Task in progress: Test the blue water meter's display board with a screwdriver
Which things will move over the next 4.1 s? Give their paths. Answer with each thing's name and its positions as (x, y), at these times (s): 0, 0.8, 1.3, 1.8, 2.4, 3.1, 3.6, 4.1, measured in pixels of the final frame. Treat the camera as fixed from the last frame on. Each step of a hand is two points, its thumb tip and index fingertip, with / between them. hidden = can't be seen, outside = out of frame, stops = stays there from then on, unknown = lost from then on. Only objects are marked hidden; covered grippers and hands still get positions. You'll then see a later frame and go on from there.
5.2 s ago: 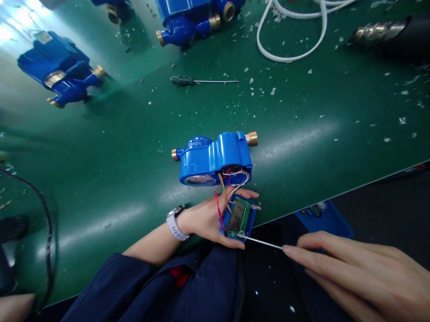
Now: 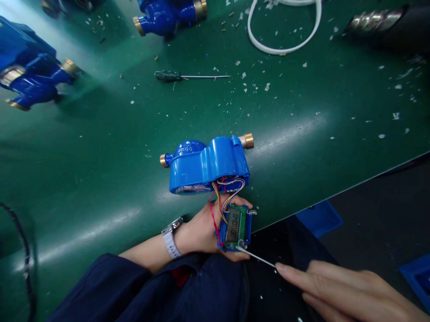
green-handled screwdriver: hidden hidden hidden (267, 260) (266, 258) (261, 249) (266, 249) (269, 258)

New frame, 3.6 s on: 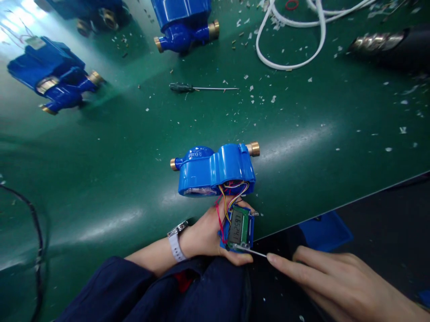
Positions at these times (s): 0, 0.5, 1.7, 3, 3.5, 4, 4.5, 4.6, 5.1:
green-handled screwdriver: (270, 257) (273, 265) (262, 253) (265, 244) (257, 244) (252, 246) (254, 249) stops
left hand: (250, 266)/(248, 210) (250, 264)/(252, 218) (244, 261)/(245, 210) (250, 275)/(247, 212) (253, 267)/(248, 209) (252, 260)/(249, 210) (253, 270)/(251, 212) (253, 272)/(253, 215) (251, 269)/(256, 220)
right hand: (313, 274)/(270, 260) (341, 297)/(272, 267) (288, 265)/(259, 253) (267, 251)/(243, 230) (252, 251)/(243, 253) (242, 253)/(247, 266) (245, 252)/(249, 266) (248, 254)/(248, 267) (245, 256)/(248, 268)

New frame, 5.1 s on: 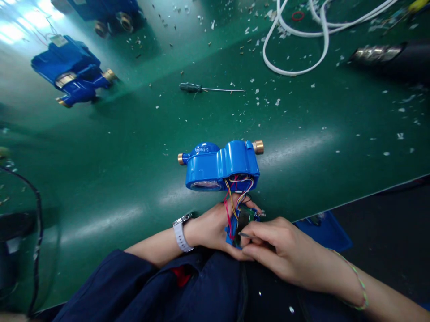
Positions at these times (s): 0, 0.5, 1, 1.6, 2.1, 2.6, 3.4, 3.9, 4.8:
LCD display board in blue holder: (243, 226) (243, 228) (241, 229) (239, 225) (237, 228) (210, 221) (228, 212) (215, 227) (213, 232)
green-handled screwdriver: (257, 240) (256, 241) (281, 247) (293, 235) (267, 229) (226, 213) (245, 212) (241, 220) (229, 206)
left hand: (251, 259)/(258, 214) (249, 264)/(259, 216) (243, 263)/(259, 214) (242, 256)/(257, 211) (234, 271)/(257, 192) (181, 216)/(193, 195) (224, 227)/(209, 199) (233, 242)/(208, 204) (232, 248)/(207, 206)
right hand: (246, 246)/(249, 256) (248, 246)/(252, 260) (288, 244)/(278, 250) (295, 238)/(283, 220) (292, 239)/(267, 232) (253, 214)/(223, 213) (248, 212)/(244, 216) (258, 225)/(234, 224) (258, 212)/(208, 210)

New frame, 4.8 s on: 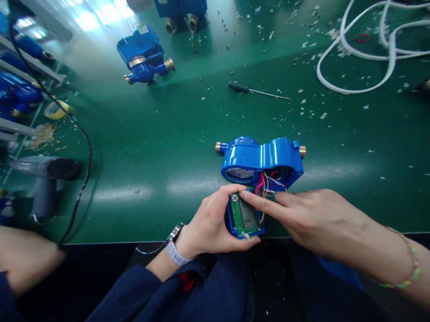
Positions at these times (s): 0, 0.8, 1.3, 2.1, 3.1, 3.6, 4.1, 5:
LCD display board in blue holder: (245, 216) (248, 215) (250, 214) (251, 213) (250, 211) (250, 211) (254, 210) (242, 211)
green-handled screwdriver: (265, 196) (271, 199) (271, 197) (272, 198) (270, 195) (269, 196) (275, 196) (321, 245)
left hand: (259, 237)/(245, 190) (263, 238)/(246, 188) (267, 239)/(248, 188) (266, 237)/(247, 188) (265, 232)/(246, 184) (267, 233)/(248, 186) (273, 234)/(247, 183) (254, 242)/(243, 189)
right hand: (293, 209)/(244, 194) (296, 204)/(252, 190) (289, 205)/(248, 189) (293, 206)/(248, 191) (292, 199)/(246, 183) (292, 199)/(245, 184) (286, 194)/(250, 180) (318, 234)/(290, 212)

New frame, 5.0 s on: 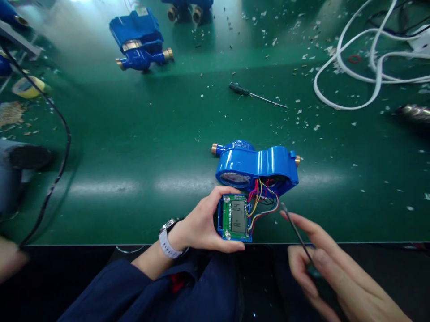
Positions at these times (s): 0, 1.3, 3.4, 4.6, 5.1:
LCD display board in blue holder: (235, 217) (238, 215) (247, 210) (248, 196) (249, 194)
green-handled screwdriver: (309, 256) (268, 209) (290, 200) (308, 190) hidden
open blue water meter with wires: (256, 167) (256, 167) (256, 167) (264, 158) (266, 157)
left hand: (245, 250)/(238, 195) (249, 241)/(239, 191) (257, 248)/(252, 185) (261, 230)/(249, 175) (263, 223)/(249, 172)
right hand: (307, 245)/(281, 220) (305, 231)/(265, 208) (345, 213)/(289, 202) (344, 215)/(309, 194) unknown

